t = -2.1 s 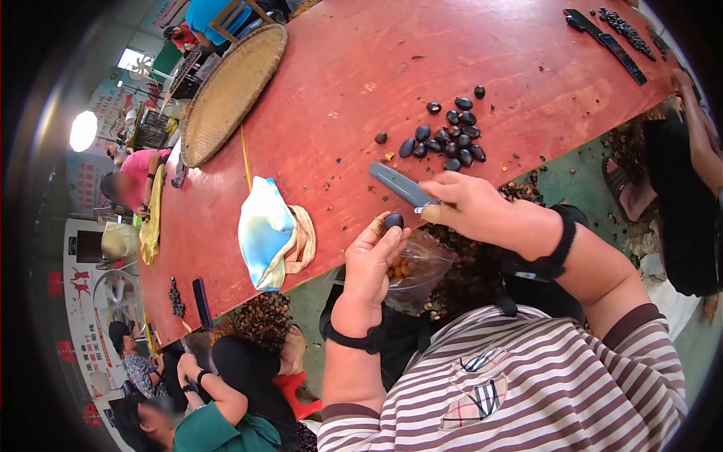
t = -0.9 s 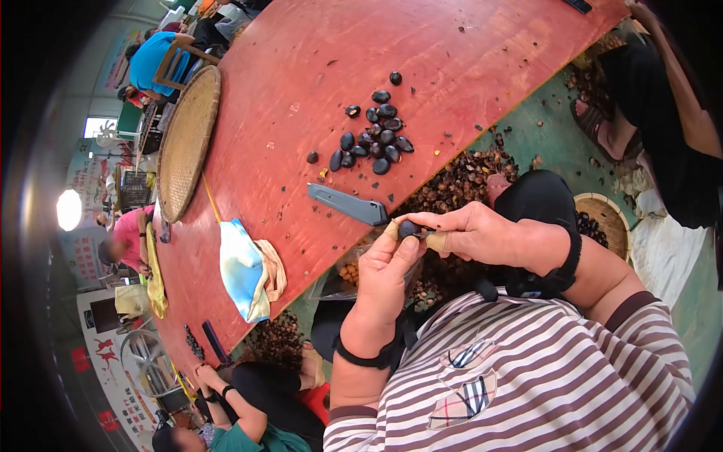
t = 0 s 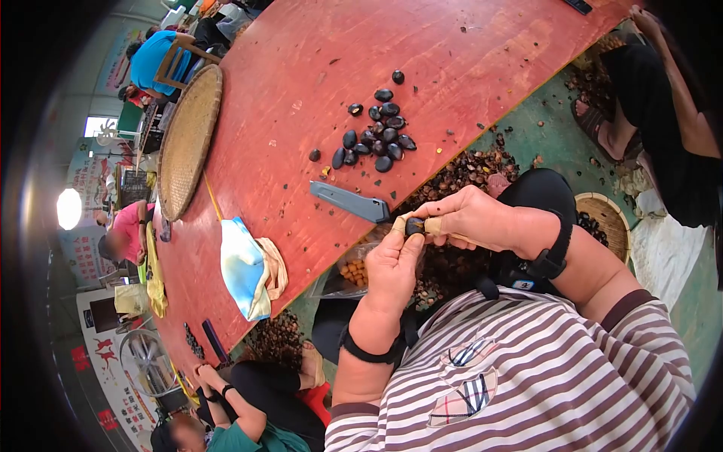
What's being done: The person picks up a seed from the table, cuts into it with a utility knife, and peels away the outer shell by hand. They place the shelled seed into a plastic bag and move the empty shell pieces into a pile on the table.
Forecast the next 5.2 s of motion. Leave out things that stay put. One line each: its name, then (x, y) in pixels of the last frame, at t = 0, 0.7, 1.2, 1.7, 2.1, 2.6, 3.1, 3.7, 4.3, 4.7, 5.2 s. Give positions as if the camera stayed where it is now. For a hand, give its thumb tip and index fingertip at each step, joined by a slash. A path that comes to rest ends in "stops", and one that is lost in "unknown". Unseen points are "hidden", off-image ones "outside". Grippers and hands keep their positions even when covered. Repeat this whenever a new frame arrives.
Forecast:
small wooden-handled peeling blade: (443, 232) hidden hidden hidden hidden (456, 211) (423, 232) (433, 225) hidden hidden hidden
black oval seed: (415, 227) (435, 267) (445, 286) (434, 245) (450, 285) (408, 228) (408, 228) (414, 228) (412, 233) (425, 264) (424, 259)
left hand: (419, 236)/(419, 216) (438, 274)/(446, 271) (453, 299)/(457, 296) (438, 253)/(450, 246) (455, 303)/(460, 299) (398, 237)/(404, 211) (405, 235)/(412, 211) (422, 236)/(424, 216) (415, 239)/(424, 222) (435, 273)/(444, 250) (439, 276)/(440, 254)
right hand: (433, 228)/(412, 219) (454, 267)/(431, 262) (462, 283)/(440, 278) (456, 248)/(430, 244) (465, 285)/(439, 278) (463, 225)/(448, 202) (430, 247)/(410, 222) (431, 234)/(412, 224) (429, 242)/(409, 228) (442, 266)/(424, 257) (447, 219)/(432, 204)

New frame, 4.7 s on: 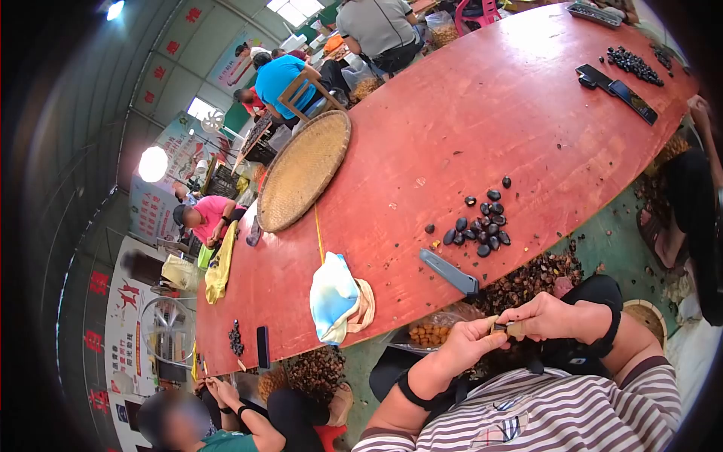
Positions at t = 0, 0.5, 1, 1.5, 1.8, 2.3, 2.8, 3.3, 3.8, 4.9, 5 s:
small wooden-handled peeling blade: hidden hidden (504, 304) (508, 307) hidden hidden hidden hidden hidden (508, 322) (509, 322)
black oval seed: (498, 329) (499, 325) (491, 297) (493, 302) (494, 302) (499, 296) (494, 305) (506, 330) (509, 331) (496, 323) (496, 325)
left hand: (504, 337)/(513, 322) (507, 338)/(511, 323) (487, 301)/(491, 282) (493, 307)/(499, 295) (494, 305)/(497, 290) (503, 304)/(503, 285) (506, 306)/(509, 297) (514, 335)/(522, 323) (516, 343)/(523, 332) (498, 329)/(508, 321) (501, 334)/(509, 325)
right hand: (511, 332)/(498, 324) (523, 298)/(514, 286) (501, 315)/(493, 290) (506, 319)/(492, 298) (505, 314)/(494, 294) (509, 302)/(496, 289) (504, 311)/(494, 300) (521, 330)/(508, 322) (527, 308)/(516, 300) (512, 330)/(495, 315) (512, 331)/(496, 317)

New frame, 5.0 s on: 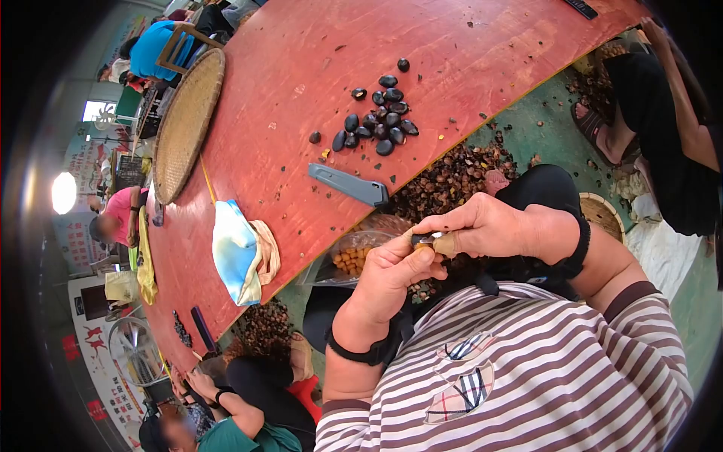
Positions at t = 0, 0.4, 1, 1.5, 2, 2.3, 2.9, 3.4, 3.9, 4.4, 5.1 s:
small wooden-handled peeling blade: (437, 235) (439, 220) (437, 245) (438, 248) (439, 250) (434, 250) (426, 251) (459, 261) (439, 259) hidden hidden
black oval seed: (421, 242) (418, 237) (425, 257) (429, 263) (426, 264) (447, 253) (418, 260) (416, 260) (408, 252) (403, 259) hidden
left hand: (430, 254)/(440, 238) (420, 246)/(429, 227) (426, 264)/(436, 266) (436, 275)/(442, 269) (429, 274)/(439, 259) (444, 266)/(453, 255) (420, 270)/(429, 267) (414, 268)/(426, 268) (405, 258)/(420, 260) (406, 267)/(410, 241) (344, 266)/(338, 249)
right hand: (444, 246)/(418, 231) (451, 230)/(428, 210) (446, 255)/(420, 248) (448, 256)/(425, 253) (447, 260)/(421, 256) (436, 223)/(419, 212) (436, 260)/(415, 253) (423, 267)/(410, 264) (415, 258)/(407, 256) (420, 232)/(408, 223) (353, 201)/(342, 172)

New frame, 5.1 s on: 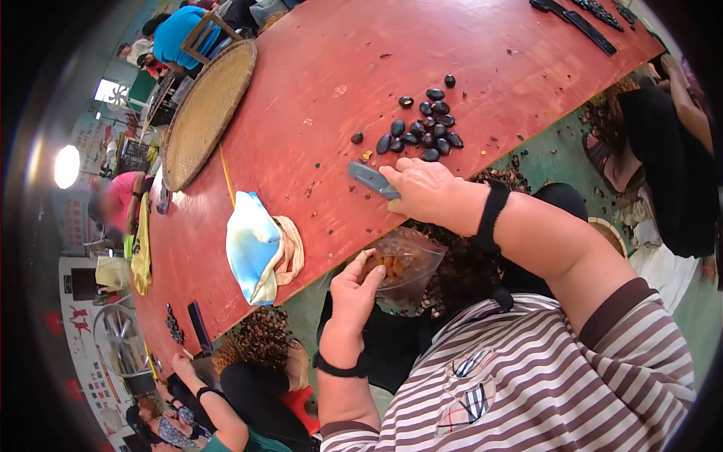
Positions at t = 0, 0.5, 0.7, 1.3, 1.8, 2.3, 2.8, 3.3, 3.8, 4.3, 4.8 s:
gray utility knife: (382, 183) (498, 154) (495, 120) (471, 157) (418, 181) (408, 183) (434, 188) (485, 119) stops
small wooden-handled peeling blade: hidden (533, 154) (525, 155) (496, 159) (430, 179) (419, 187) (444, 196) (442, 200) (440, 205) (450, 224) hidden
black oval seed: (429, 155) (429, 155) (430, 157) (396, 184) (392, 187) (393, 188) (396, 186) (395, 187) (407, 210) (430, 222) (433, 219)
left hand: (381, 269)/(375, 251) (425, 170)/(416, 160) (438, 165)/(418, 153) (404, 192)/(389, 181) (402, 194)/(391, 183) (402, 195)/(390, 183) (399, 195)/(388, 184) (402, 195)/(394, 181) (417, 219)/(408, 199) (437, 230)/(429, 210) (442, 227)/(438, 212)
right hand: (396, 204)/(387, 174) (511, 164)/(503, 142) (511, 134)/(507, 114) (489, 174)/(466, 150) (432, 189)/(416, 172) (424, 185)/(406, 176) (447, 195)/(430, 178) (476, 108)/(479, 87) (456, 220)/(435, 198) (458, 239)/(433, 215) (451, 229)/(433, 215)

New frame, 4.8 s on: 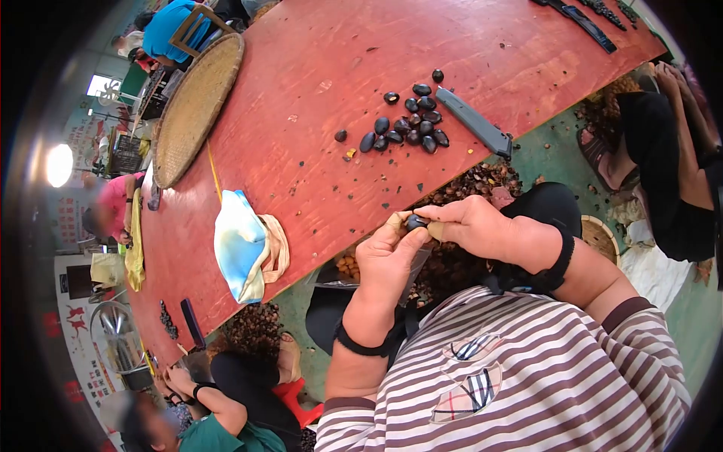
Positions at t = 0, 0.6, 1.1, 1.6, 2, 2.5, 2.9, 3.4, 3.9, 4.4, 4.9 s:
small wooden-handled peeling blade: hidden hidden hidden hidden hidden (473, 226) (469, 233) (474, 249) (479, 265) (483, 281) (464, 242)
black oval seed: (415, 223) (435, 237) (450, 256) (454, 260) (470, 273) (446, 231) (451, 235) (458, 247) stops
left hand: (422, 232)/(419, 215) (444, 239)/(449, 232) (461, 268)/(463, 259) (465, 275)/(466, 270) (478, 286)/(480, 276) (444, 237)/(450, 222) (447, 239)/(455, 228) (462, 254)/(469, 241) (455, 256)/(465, 259) (473, 305)/(466, 306) (455, 250)/(463, 245)
right hand: (432, 232)/(415, 217) (459, 243)/(437, 227) (473, 260)/(452, 251) (472, 266)/(453, 255) (464, 245)/(444, 237) (480, 242)/(464, 216) (472, 245)/(453, 227) (477, 245)/(460, 241) (470, 255)/(454, 253) (480, 289)/(473, 290) (467, 250)/(454, 248)

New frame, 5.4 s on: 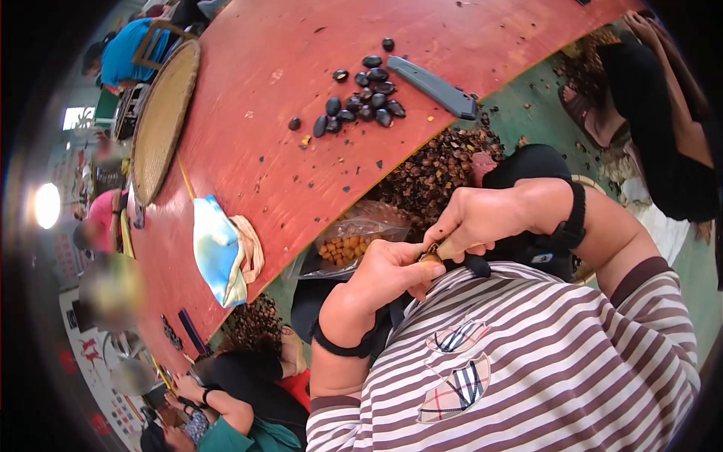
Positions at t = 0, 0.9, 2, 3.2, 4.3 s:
small wooden-handled peeling blade: (436, 246) hidden (421, 227) hidden hidden
black oval seed: (429, 259) (428, 251) (408, 227) (430, 246) (416, 240)
left hand: (441, 266)/(443, 266) (435, 257)/(442, 255) (416, 232)/(419, 207) (440, 253)/(447, 242) (428, 248)/(431, 225)
right hand: (448, 256)/(428, 254) (449, 251)/(426, 246) (433, 238)/(407, 214) (447, 252)/(427, 241) (433, 243)/(414, 236)

